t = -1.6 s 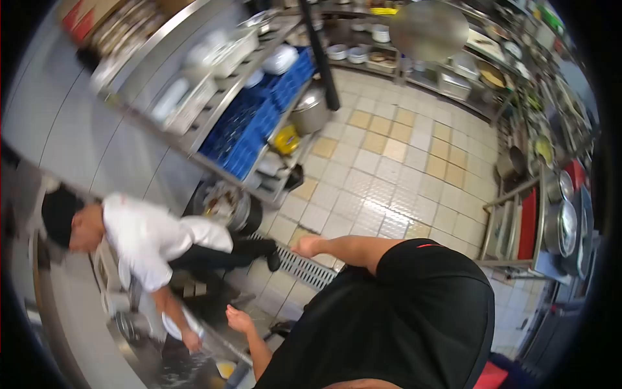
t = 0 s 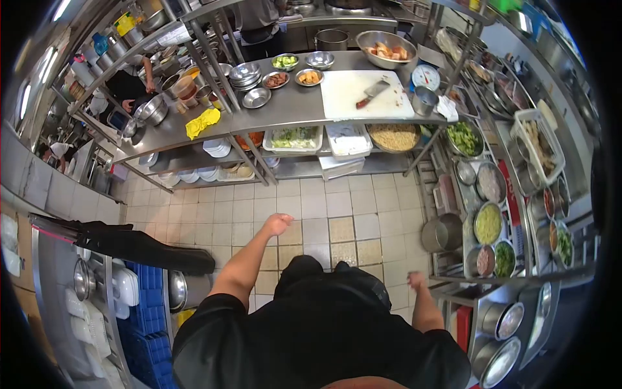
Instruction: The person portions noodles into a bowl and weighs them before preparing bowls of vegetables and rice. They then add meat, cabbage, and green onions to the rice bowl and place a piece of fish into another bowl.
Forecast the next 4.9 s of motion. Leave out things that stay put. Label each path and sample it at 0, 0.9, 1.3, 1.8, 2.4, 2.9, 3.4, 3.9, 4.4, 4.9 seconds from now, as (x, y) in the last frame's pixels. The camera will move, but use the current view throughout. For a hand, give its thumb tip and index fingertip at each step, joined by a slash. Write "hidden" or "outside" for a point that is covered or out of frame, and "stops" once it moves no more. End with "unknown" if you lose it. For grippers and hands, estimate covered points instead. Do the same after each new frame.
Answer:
steel noodle bowl: (245, 72) (245, 55) (251, 51) (420, 118) (412, 152) (410, 142) (409, 144) (411, 145) stops
large handful of noodles: hidden hidden hidden hidden (391, 143) (399, 133) (412, 114) (406, 146) (401, 161) (402, 163)
left hand: (289, 218)/(291, 220) (255, 70)/(254, 69) (250, 59)/(245, 60) (403, 147)/(400, 146) (393, 140)/(390, 135) (398, 131)/(397, 129) (414, 116)/(408, 112) (405, 150)/(407, 144) (395, 175)/(396, 175) (403, 163)/(402, 163)
right hand: (405, 278)/(404, 278) (383, 221)/(383, 225) (386, 213)/(386, 218) (418, 152)/(416, 156) (403, 175)/(404, 176) (402, 164)/(404, 164) (401, 167)/(404, 167) (404, 167)/(407, 167) (406, 171)/(407, 168) (409, 172)/(410, 172)

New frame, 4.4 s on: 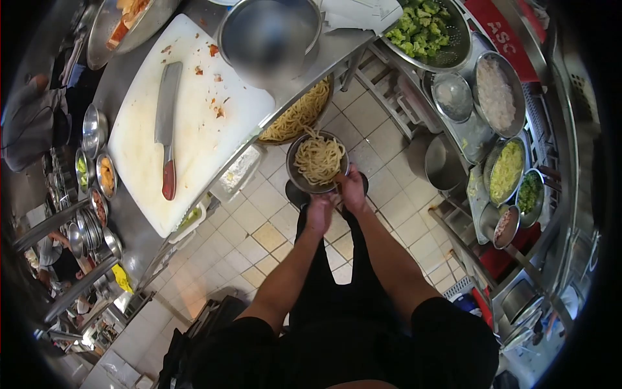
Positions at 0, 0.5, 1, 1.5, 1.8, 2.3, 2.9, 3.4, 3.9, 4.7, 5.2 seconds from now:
steel noodle bowl: (317, 162) (320, 166) (313, 162) (310, 165) (310, 165) (309, 169) (327, 189) (325, 181) (237, 128) hidden outside
large handful of noodles: (318, 159) (321, 162) (314, 160) (311, 163) (311, 163) (310, 166) (327, 187) (325, 178) (233, 118) hidden outside
small handful of noodles: hidden hidden hidden (264, 166) (261, 203) (308, 173) hidden hidden hidden hidden hidden
left hand: (322, 193)/(324, 189) (320, 189)/(318, 184) (291, 125)/(284, 120) (257, 165)/(263, 165) (249, 214)/(253, 210) (308, 189)/(305, 182) (302, 116)/(322, 130) (279, 181)/(283, 198) unknown
right hand: (336, 174)/(336, 165) (343, 172)/(344, 169) (334, 163)/(339, 163) (331, 166)/(334, 165) (332, 167)/(335, 165) (332, 172)/(337, 170) (350, 184)/(354, 180) (359, 177)/(365, 174) (325, 137)/(355, 100) unknown

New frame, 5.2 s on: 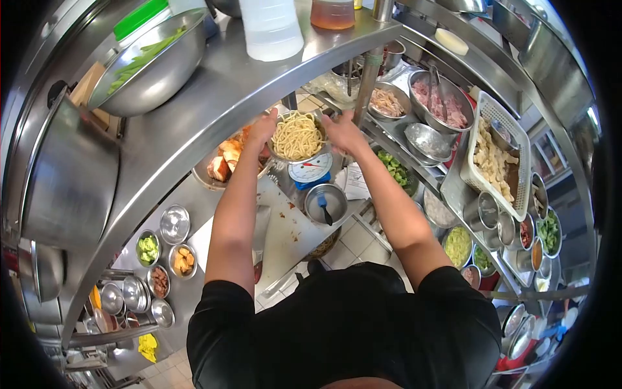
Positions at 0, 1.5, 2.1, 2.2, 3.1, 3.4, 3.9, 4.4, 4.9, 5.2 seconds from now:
steel noodle bowl: (296, 137) (338, 241) (376, 279) (374, 280) (350, 275) (319, 296) (233, 351) (189, 350) (155, 366) (128, 363)
large handful of noodles: (296, 136) (339, 241) (375, 278) (374, 279) (350, 275) (319, 297) (234, 353) (189, 352) (154, 367) (127, 363)
few noodle strands: hidden hidden hidden hidden (336, 267) (313, 342) (227, 369) hidden hidden hidden
left hand: (275, 109)/(274, 118) (330, 239)/(325, 227) (324, 246)/(319, 241) (323, 244)/(317, 240) (333, 274)/(336, 273) (301, 342)/(308, 337) (227, 373)/(227, 364) (175, 368)/(179, 371) (151, 376)/(152, 378) (132, 374)/(133, 374)
right hand: (322, 117)/(343, 115) (364, 231)/(359, 224) (391, 278)/(393, 271) (390, 279)/(392, 272) (365, 269)/(366, 265) (339, 289)/(338, 283) (245, 353)/(239, 346) (192, 348)/(187, 343) (159, 360)/(160, 357) (171, 355)/(172, 352)

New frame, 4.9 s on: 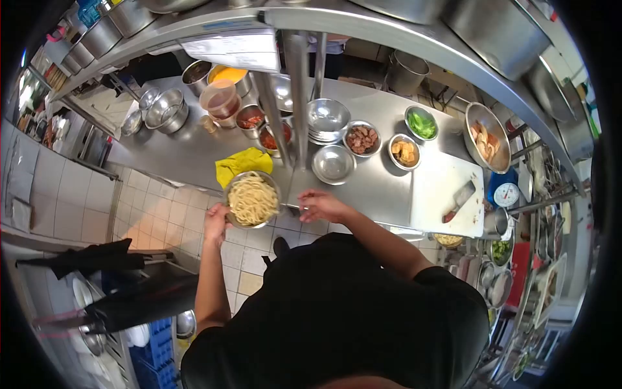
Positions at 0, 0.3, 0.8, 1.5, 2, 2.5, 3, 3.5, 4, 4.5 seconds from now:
steel noodle bowl: (253, 199) (188, 161) (190, 155) stops
large handful of noodles: (253, 199) (188, 161) (190, 155) stops
steel mixing bowl: hidden hidden (372, 85) (372, 85) (372, 85) (372, 85) (370, 100) (332, 104) (325, 115) (325, 115)
left hand: (229, 206)/(228, 209) (176, 176)/(177, 178) (179, 177)/(188, 177) (305, 256)/(306, 259) (336, 243)/(331, 246) (393, 160)/(389, 159) (376, 107)/(370, 104) (349, 126)/(342, 122) (330, 231)/(324, 220) (282, 313)/(281, 313)
right hand: (304, 204)/(301, 200) (312, 209)/(309, 207) (364, 235)/(361, 236) (409, 280)/(405, 281) (409, 267)/(407, 271) (397, 289)/(395, 293) (385, 325)/(380, 328) (411, 282)/(408, 283) (405, 288)/(404, 290) (327, 156)/(329, 154)

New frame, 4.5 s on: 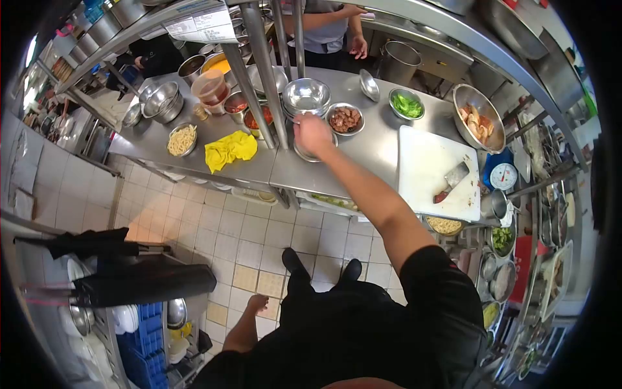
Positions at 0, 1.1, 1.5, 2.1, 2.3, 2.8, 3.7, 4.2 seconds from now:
steel mixing bowl: (306, 95) (306, 95) (306, 95) (306, 95) (306, 95) (306, 95) (307, 233) (289, 247)
shallow steel dish: (369, 86) (340, 135) (311, 148) stops
steel bowl of green vegetables: (406, 104) (406, 104) (406, 105) (356, 85) (362, 90) stops
left hand: (268, 300)/(268, 301) (295, 256)/(294, 258) (298, 261)/(296, 261) (300, 277)/(298, 278) (302, 276)/(301, 279) (304, 267)/(305, 271) (272, 266)/(282, 268) (280, 258)/(280, 257)
right hand: (300, 127)/(303, 126) (357, 140)/(357, 145) (410, 114)/(413, 123) (364, 95)/(362, 98) (370, 104)/(370, 109) (321, 163)/(326, 161) (332, 246)/(325, 248) (312, 187)/(316, 176)

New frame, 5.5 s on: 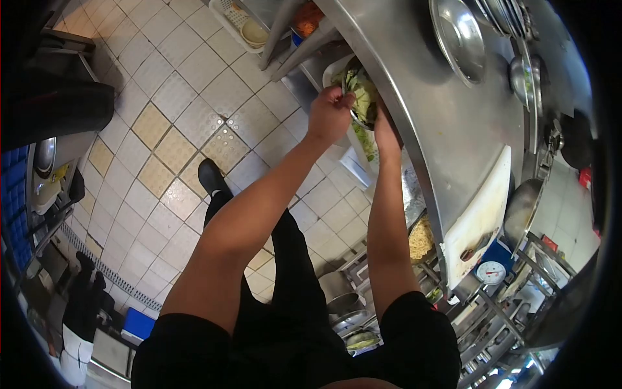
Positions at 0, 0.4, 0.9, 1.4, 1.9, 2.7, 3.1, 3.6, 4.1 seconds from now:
steel mixing bowl: (363, 95) (323, 96) (282, 108) (257, 100) (221, 125) (230, 110) (253, 123) (223, 140) (198, 258)
handful of chopped cabbage: (363, 97) (321, 94) (279, 107) (257, 103) (224, 127) (232, 111) (250, 125) (212, 160) (174, 264)
handful of white onion pieces: hidden hidden (389, 116) (254, 86) (213, 120) (222, 105) (249, 113) hidden hidden
handful of carrot slices: hidden hidden hidden hidden hidden hidden (274, 115) (210, 125) (200, 297)
left hand: (353, 96)/(350, 103) (287, 105)/(286, 116) (249, 120)/(247, 133) (222, 113)/(221, 125) (193, 143)/(194, 152) (202, 129)/(199, 142) (224, 137)/(221, 150) (170, 170)/(165, 186) (126, 300)/(124, 306)
right hand: (381, 100)/(382, 95) (361, 133)/(368, 129) (376, 109)/(384, 107) (286, 96)/(280, 74) (316, 16)/(314, 10) (353, 42)/(363, 38) (281, 129)/(280, 116) (239, 214)/(181, 164) unknown

